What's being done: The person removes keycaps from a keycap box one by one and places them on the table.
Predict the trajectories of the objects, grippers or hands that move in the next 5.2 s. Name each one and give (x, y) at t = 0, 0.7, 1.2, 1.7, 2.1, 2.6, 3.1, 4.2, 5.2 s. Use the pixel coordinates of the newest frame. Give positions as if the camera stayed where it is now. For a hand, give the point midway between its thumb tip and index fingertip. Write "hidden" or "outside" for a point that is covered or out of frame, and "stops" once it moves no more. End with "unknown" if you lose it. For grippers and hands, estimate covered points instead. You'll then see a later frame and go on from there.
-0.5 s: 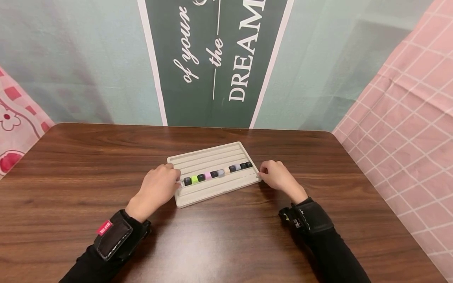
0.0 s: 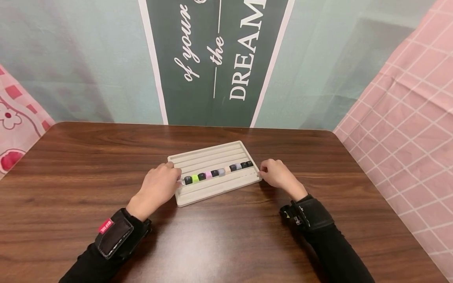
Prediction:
white keycap: (181, 182) (180, 182) (173, 185) (181, 198) (188, 209) (188, 212) (185, 212) (182, 211) (182, 211)
left hand: (180, 184) (179, 183) (171, 185) (179, 197) (186, 209) (185, 214) (182, 210) (180, 210) (182, 188)

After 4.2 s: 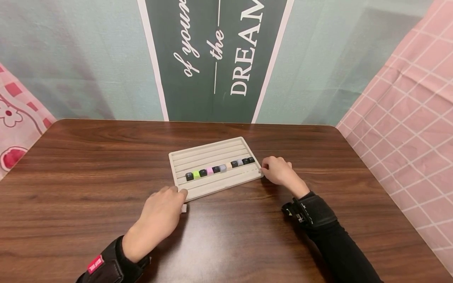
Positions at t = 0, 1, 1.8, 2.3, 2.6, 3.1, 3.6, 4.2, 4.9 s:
black keycap: (189, 176) (189, 176) (189, 176) (189, 176) (191, 176) (190, 176) (189, 176) (188, 178) (189, 187)
left hand: (181, 207) (183, 186) (188, 177) (188, 176) (189, 176) (187, 176) (187, 176) (183, 179) (185, 190)

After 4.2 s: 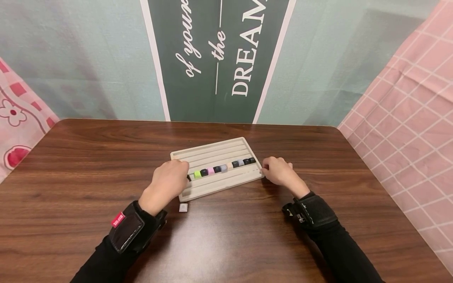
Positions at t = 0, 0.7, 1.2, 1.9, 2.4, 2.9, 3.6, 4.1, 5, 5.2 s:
black keycap: (189, 178) (191, 187) (192, 194) (193, 205) stops
left hand: (184, 179) (187, 189) (189, 197) (194, 206) (194, 207) (192, 207) (192, 206) (190, 205) (189, 189) (188, 186)

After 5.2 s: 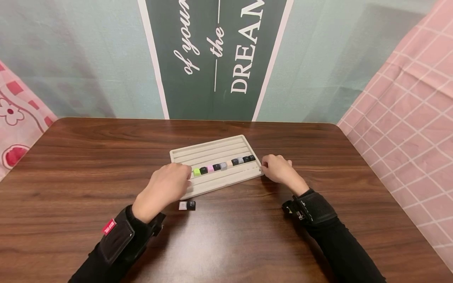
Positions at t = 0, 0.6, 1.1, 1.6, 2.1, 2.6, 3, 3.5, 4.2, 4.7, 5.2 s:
lime green keycap: (197, 171) (197, 171) (197, 171) (197, 171) (198, 172) (198, 172) (198, 172) (199, 172) (198, 177) (200, 184) (201, 190)
left hand: (187, 184) (190, 174) (193, 174) (195, 172) (194, 172) (194, 171) (194, 172) (194, 171) (194, 176) (197, 186) (199, 192)

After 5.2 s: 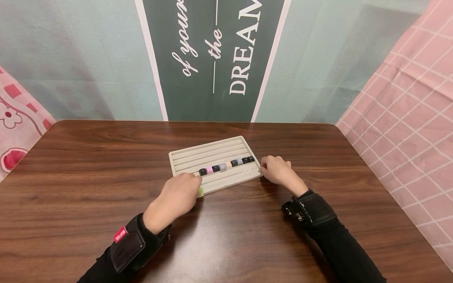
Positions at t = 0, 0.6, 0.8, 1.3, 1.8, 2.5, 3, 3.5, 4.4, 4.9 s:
lime green keycap: (200, 192) (200, 200) (201, 202) (200, 205) stops
left hand: (198, 194) (199, 201) (197, 202) (197, 205) (198, 206) (199, 203) (199, 203) (199, 205) (196, 203) (192, 194)

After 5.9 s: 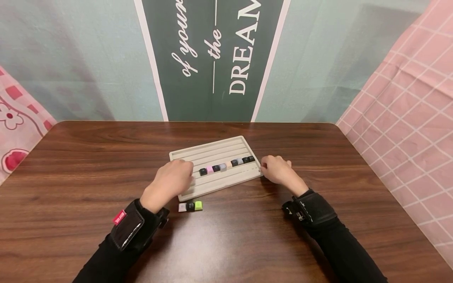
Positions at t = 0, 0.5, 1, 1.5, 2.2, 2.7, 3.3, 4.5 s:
left hand: (190, 180) (194, 175) (198, 174) stops

